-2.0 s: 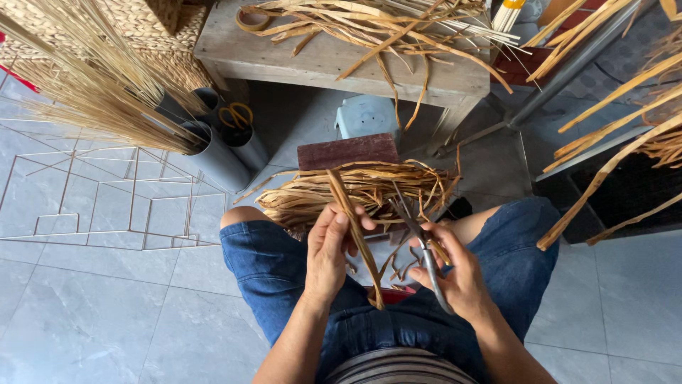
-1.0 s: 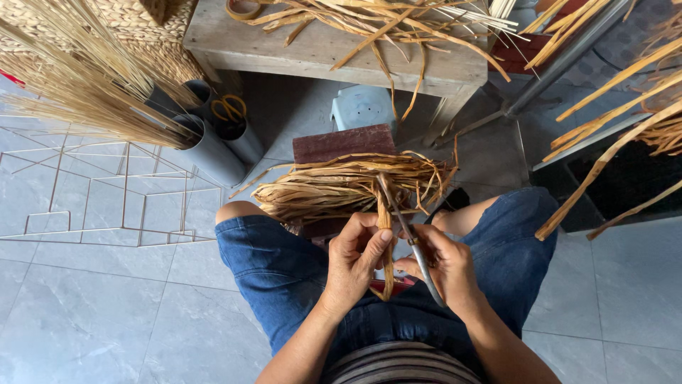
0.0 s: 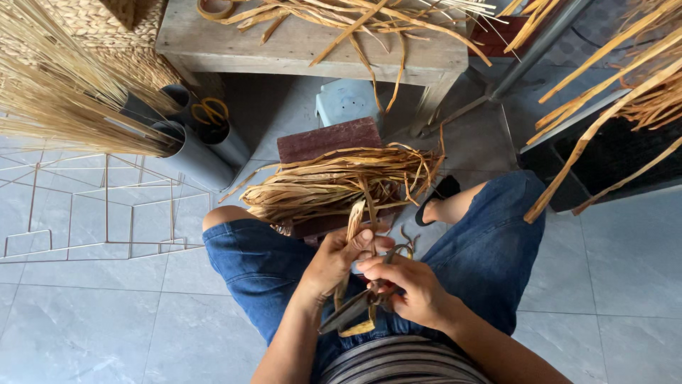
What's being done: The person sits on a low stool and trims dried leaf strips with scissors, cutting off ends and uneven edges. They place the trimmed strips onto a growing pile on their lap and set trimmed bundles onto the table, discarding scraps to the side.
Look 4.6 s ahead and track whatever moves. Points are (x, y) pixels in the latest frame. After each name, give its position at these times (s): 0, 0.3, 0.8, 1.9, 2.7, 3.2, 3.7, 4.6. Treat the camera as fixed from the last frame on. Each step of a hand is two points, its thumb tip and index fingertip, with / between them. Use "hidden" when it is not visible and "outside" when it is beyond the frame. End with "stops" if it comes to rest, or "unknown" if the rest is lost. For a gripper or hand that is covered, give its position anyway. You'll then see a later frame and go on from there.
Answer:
large metal scissors: (368, 299) (398, 278) (417, 222) (530, 198) (519, 198) (419, 206) (421, 262) (416, 214)
dried brown leaf strip: (344, 272) (336, 258) (340, 253) hidden hidden hidden hidden hidden
flat golden dried leaf strip: hidden hidden hidden hidden (322, 166) (377, 195) (361, 219) (346, 270)
left hand: (366, 234)/(383, 229) (351, 225)/(362, 216) (366, 247)/(380, 234) (313, 69)/(302, 61) (333, 163)/(329, 159) (405, 225)/(404, 213) (311, 171)/(323, 166) (359, 210)/(362, 205)
right hand: (379, 285)/(371, 273) (397, 274)/(392, 253) (417, 254)/(416, 225) (516, 207)/(509, 194) (503, 206)/(501, 193) (412, 227)/(419, 201) (428, 290)/(425, 262) (417, 253)/(411, 216)

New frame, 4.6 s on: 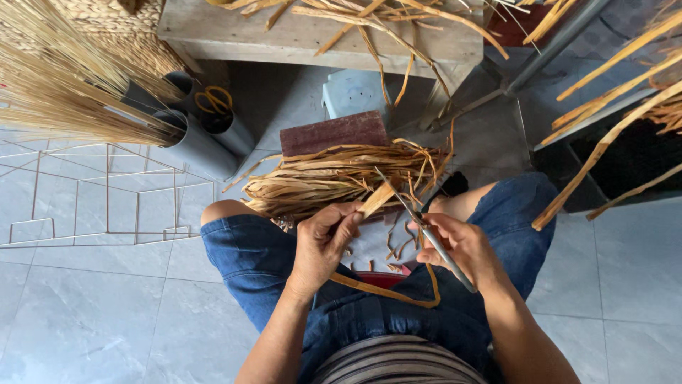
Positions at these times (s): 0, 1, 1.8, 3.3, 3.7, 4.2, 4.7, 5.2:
large metal scissors: (418, 220) (399, 241) (411, 224) (501, 124) (495, 130) (496, 129) (486, 138) (488, 143)
flat golden dried leaf strip: (341, 277) (373, 277) (345, 253) (337, 3) outside hidden hidden hidden
long tan dried leaf strips: hidden hidden hidden hidden hidden hidden (287, 154) (310, 132)
left hand: (357, 216)/(361, 210) (384, 240)/(396, 245) (369, 217)/(372, 210) (345, 43)/(333, 5) outside (297, 90)/(296, 92) (309, 152)/(308, 149) (323, 137)/(330, 123)
right hand: (416, 260)/(412, 221) (400, 266)/(405, 241) (410, 250)/(406, 229) (497, 134)/(482, 133) (490, 136)/(478, 136) (493, 135)/(481, 133) (479, 145)/(472, 140) (469, 153)/(473, 140)

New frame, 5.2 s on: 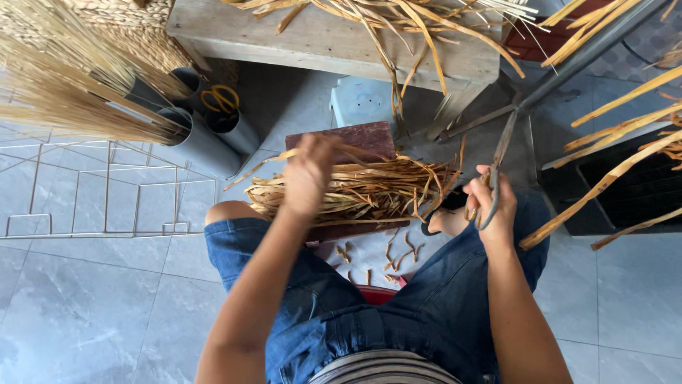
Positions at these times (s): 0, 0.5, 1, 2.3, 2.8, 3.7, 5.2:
large metal scissors: (493, 173) (396, 219) (399, 285) (436, 246) (374, 275) (409, 271) (537, 230)
long tan dried leaf strips: (314, 151) (374, 215) (361, 227) (326, 281) (255, 290) (326, 283) hidden
left hand: (327, 156)/(335, 143) (377, 238)/(368, 228) (342, 190)/(354, 183) (330, 246)/(348, 235) (207, 254)/(222, 233) (334, 266)/(355, 253) unknown
right hand: (474, 182)/(479, 168) (389, 244)/(393, 222) (395, 310)/(396, 276) (412, 298)/(423, 252) (383, 291)/(380, 264) (402, 311)/(399, 268) (524, 233)/(513, 226)

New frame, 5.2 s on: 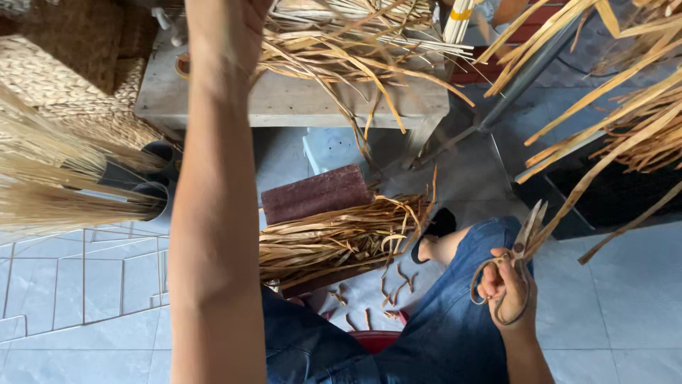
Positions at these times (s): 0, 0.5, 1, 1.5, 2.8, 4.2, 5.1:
large metal scissors: (518, 254) (515, 250) (516, 256) (428, 258) (405, 301) (388, 306) (408, 283)
small bunch of dried leaf strips: hidden hidden (270, 243) (316, 266) (310, 310) (356, 318) (361, 338)
right hand: (506, 259)/(495, 252) (503, 262)/(494, 251) (500, 266)/(494, 253) (405, 283)/(411, 257) (401, 340)/(399, 299) (373, 328)/(383, 291) (387, 325)/(387, 291)

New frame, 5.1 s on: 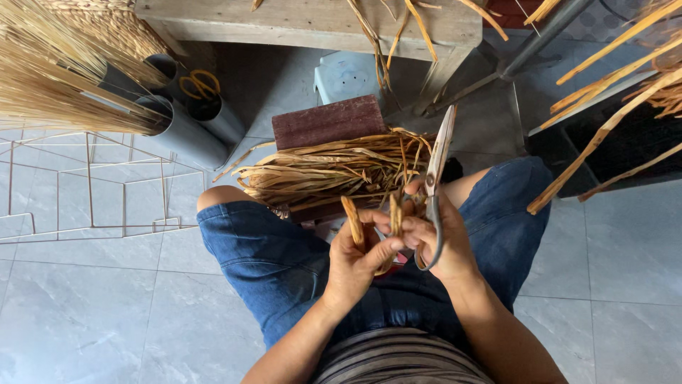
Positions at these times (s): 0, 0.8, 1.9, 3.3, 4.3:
large metal scissors: (432, 183) (392, 225) (404, 221) (338, 297) (413, 236)
small bunch of dried leaf strips: (378, 235) (365, 236) (371, 234) (342, 246) (341, 254)
left hand: (392, 240)/(386, 226) (364, 221)/(358, 203) (372, 225)/(374, 214) (340, 212)/(359, 203) (360, 261)/(367, 252)
right hand: (406, 223)/(409, 192) (378, 266)/(393, 212) (387, 250)/(397, 215) (353, 294)/(339, 279) (421, 270)/(399, 241)

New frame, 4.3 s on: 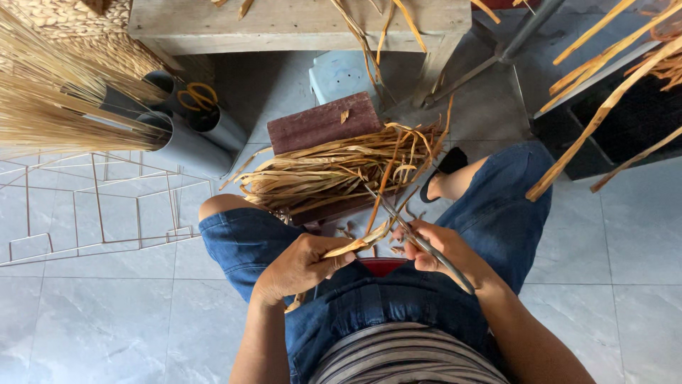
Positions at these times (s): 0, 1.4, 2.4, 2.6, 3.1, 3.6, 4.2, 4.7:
large metal scissors: (407, 229) (522, 176) (515, 174) (513, 174) (375, 184) (386, 229) (408, 199) (449, 177)
thicker bunch of dried leaf strips: hidden hidden (278, 174) (274, 173) (333, 175) (344, 197) (333, 224) (321, 227)
right hand: (416, 264)/(396, 236) (512, 187)/(498, 178) (500, 188)/(493, 175) (496, 188)/(491, 174) (372, 208)/(378, 170) (379, 242)/(382, 215) (399, 240)/(406, 198) (429, 220)/(438, 174)

